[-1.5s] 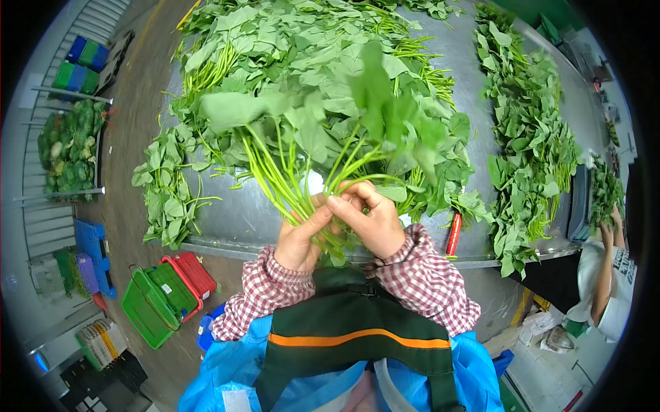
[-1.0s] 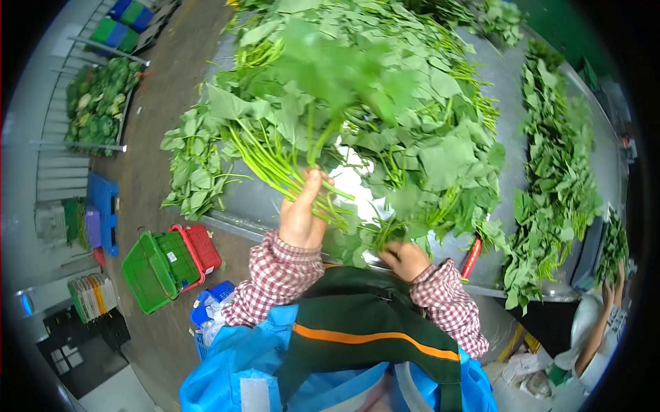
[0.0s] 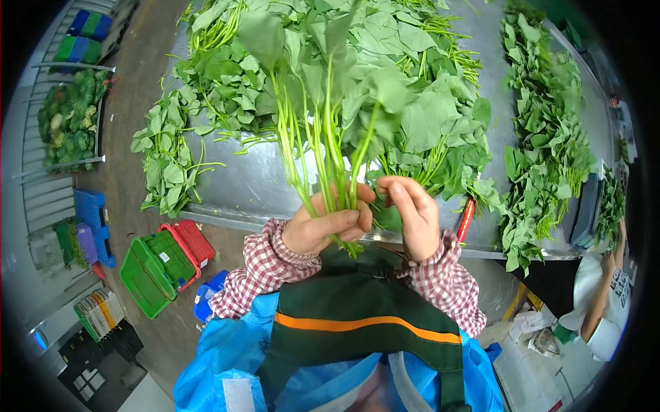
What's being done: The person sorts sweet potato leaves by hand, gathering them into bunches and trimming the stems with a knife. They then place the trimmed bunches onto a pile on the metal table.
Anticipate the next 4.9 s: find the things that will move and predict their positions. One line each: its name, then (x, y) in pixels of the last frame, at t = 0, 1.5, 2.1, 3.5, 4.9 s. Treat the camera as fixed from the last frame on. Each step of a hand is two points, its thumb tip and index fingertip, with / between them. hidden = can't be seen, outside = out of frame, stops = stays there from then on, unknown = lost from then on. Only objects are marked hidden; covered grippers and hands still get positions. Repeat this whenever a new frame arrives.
bunch of sweet potato leaves: (320, 129) (347, 130) (326, 133) (351, 135) (225, 144)
leafy sweet potato sprig: hidden (402, 155) (391, 137) hidden hidden
left hand: (352, 216)/(370, 194) (361, 201)/(370, 212) (347, 189)/(357, 197) (393, 207)/(387, 187) (276, 165)/(282, 161)
right hand: (391, 188)/(385, 187) (365, 181)/(357, 178) (369, 179)/(361, 177) (391, 225)/(395, 210) (389, 191)/(397, 183)

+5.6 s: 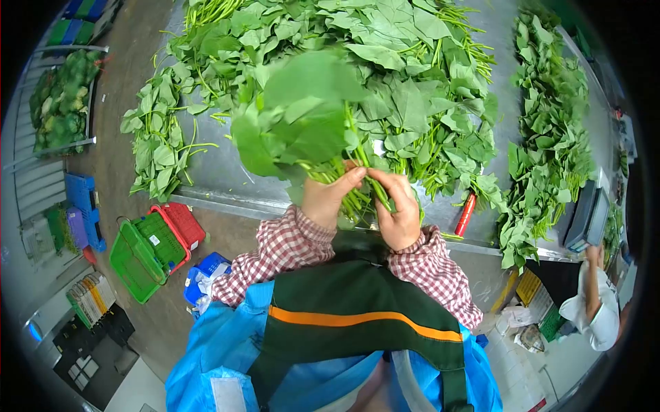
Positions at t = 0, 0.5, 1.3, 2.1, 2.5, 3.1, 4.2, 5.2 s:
bunch of sweet potato leaves: (304, 129) (309, 134) (306, 145) (237, 146) (256, 132) (309, 127) (269, 133) (300, 129)
leafy sweet potato sprig: (361, 154) (364, 114) hidden hidden hidden hidden hidden hidden
leafy sweet potato sprig: hidden hidden hidden (406, 146) (438, 162) (425, 157) hidden hidden
leafy sweet potato sprig: hidden hidden hidden hidden hidden hidden (477, 124) (383, 100)
left hand: (362, 172)/(352, 162) (358, 206)/(355, 188) (325, 226)/(325, 211) (279, 186)/(283, 155) (324, 173)/(314, 157) (360, 174)/(354, 163) (343, 184)/(335, 167) (345, 179)/(339, 164)
right hand: (382, 199)/(374, 174) (370, 163)/(366, 161) (377, 141)/(368, 140) (387, 175)/(399, 170) (418, 177)/(412, 170) (382, 204)/(379, 185) (444, 190)/(448, 178) (357, 166)/(360, 165)

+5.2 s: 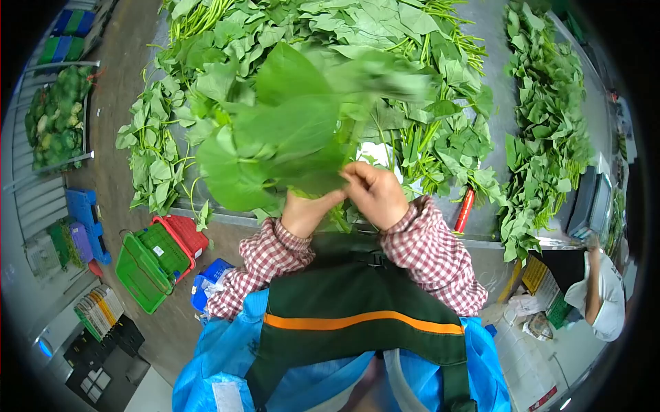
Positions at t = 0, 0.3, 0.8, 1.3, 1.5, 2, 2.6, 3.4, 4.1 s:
bunch of sweet potato leaves: (289, 139) (277, 146) (305, 136) (307, 138) (314, 132) (196, 148) (318, 131) (256, 125) (313, 135)
leafy sweet potato sprig: (418, 139) (415, 127) (421, 130) (384, 131) (375, 130) hidden hidden hidden hidden
left hand: (338, 186)/(331, 171) (317, 177)/(319, 165) (361, 199)/(355, 177) (349, 182)/(347, 169) (352, 184)/(350, 168) (268, 163)/(264, 143) (357, 193)/(354, 179) (287, 177)/(292, 156) (363, 198)/(358, 185)
right hand: (349, 173)/(352, 172) (404, 173)/(411, 167) (401, 187)/(400, 177) (370, 190)/(369, 183) (365, 196)/(369, 183) (404, 183)/(410, 173) (370, 192)/(371, 187) (430, 179)/(420, 191) (381, 182)/(380, 177)

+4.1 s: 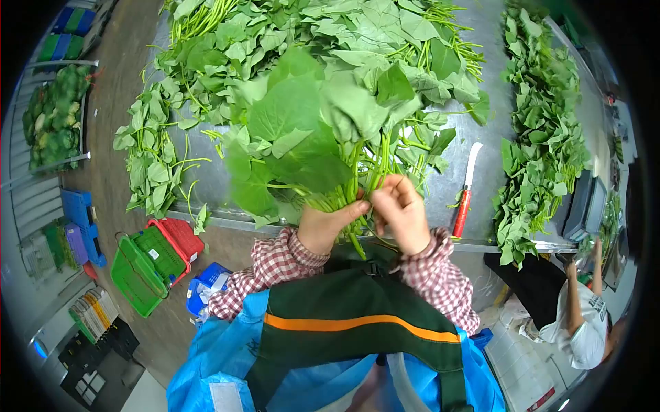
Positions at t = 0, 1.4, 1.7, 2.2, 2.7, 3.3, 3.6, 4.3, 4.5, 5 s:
bunch of sweet potato leaves: (315, 139) (266, 150) (275, 149) (241, 147) (252, 149) (269, 152) (302, 141) (269, 149) (166, 170) (176, 150)
leafy sweet potato sprig: hidden hidden hidden (372, 153) (399, 145) (428, 117) (362, 139) hidden hidden hidden
left hand: (364, 202)/(358, 190) (314, 198)/(315, 189) (312, 203)/(312, 189) (292, 196)/(293, 178) (296, 198)/(297, 185) (317, 205)/(312, 186) (345, 198)/(344, 182) (315, 219)/(304, 203) (217, 195)/(220, 186) (220, 198)/(221, 165)
right hand: (381, 187)/(380, 182) (382, 170)/(379, 177) (341, 167)/(342, 183) (408, 182)/(413, 174) (434, 177)/(439, 165) (412, 182)/(403, 179) (362, 206)/(354, 208) (326, 207)/(319, 200) (324, 204)/(314, 205) (370, 178)/(361, 178)

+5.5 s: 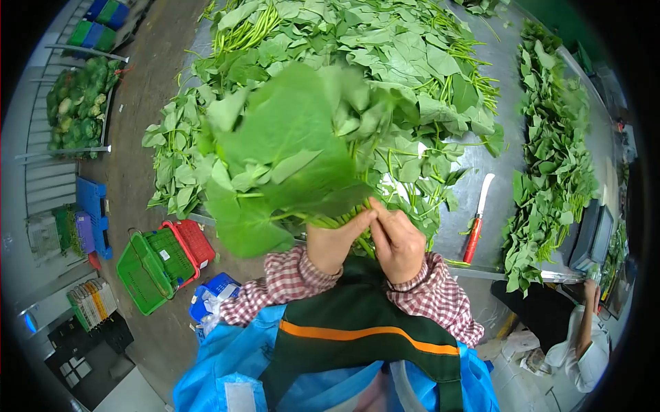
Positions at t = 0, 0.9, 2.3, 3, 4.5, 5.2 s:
bunch of sweet potato leaves: (299, 154) (315, 130) (603, 257) (561, 214) hidden hidden
loose leaf trimmings: (412, 185) (412, 185) (412, 185) (389, 191) (236, 180) (219, 174)
small pile of leaf scraps: (178, 152) (178, 152) (178, 152) (178, 152) (178, 152) (160, 173)
left hand: (367, 213)/(360, 197) (352, 196)/(354, 181) (502, 181)/(497, 173) (416, 243)/(435, 232) (240, 198)/(237, 172) (253, 206)/(233, 187)
right hand: (375, 222)/(377, 200) (435, 219)/(428, 215) (596, 251)/(603, 248) (567, 266)/(571, 261) (337, 172)/(333, 159) (225, 185)/(234, 153)

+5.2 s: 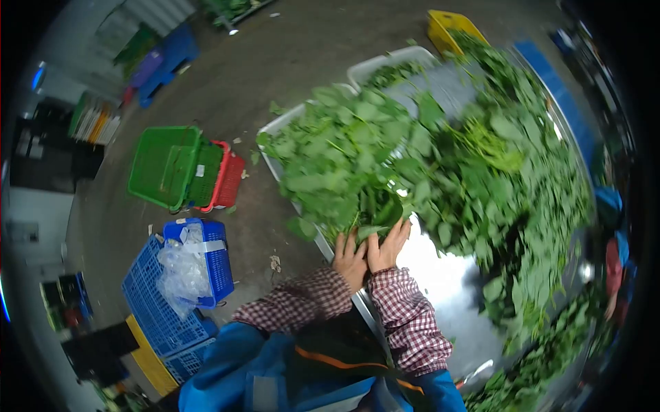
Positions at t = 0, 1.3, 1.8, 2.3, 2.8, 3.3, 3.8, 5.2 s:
red-handled curved knife: (472, 375) (470, 383) (467, 372) (477, 372) (482, 371) (484, 377) (491, 396) (491, 396)
bunch of sweet potato leaves: hidden hidden (576, 281) (569, 261) (567, 258) (590, 255) (582, 245) (526, 341)
left hand: (373, 269)/(376, 240) (546, 315)/(560, 305) (560, 304)/(569, 281) (559, 271)/(564, 251) (558, 267)/(568, 246) (576, 263)/(590, 241) (579, 239)/(578, 227) (472, 380)/(510, 344)
right hand: (372, 232)/(402, 217) (455, 392)/(464, 395) (456, 380)/(463, 376) (464, 379)/(472, 374) (468, 379)/(476, 373) (465, 380)/(474, 377) (566, 296)/(572, 288) (505, 356)/(511, 345)

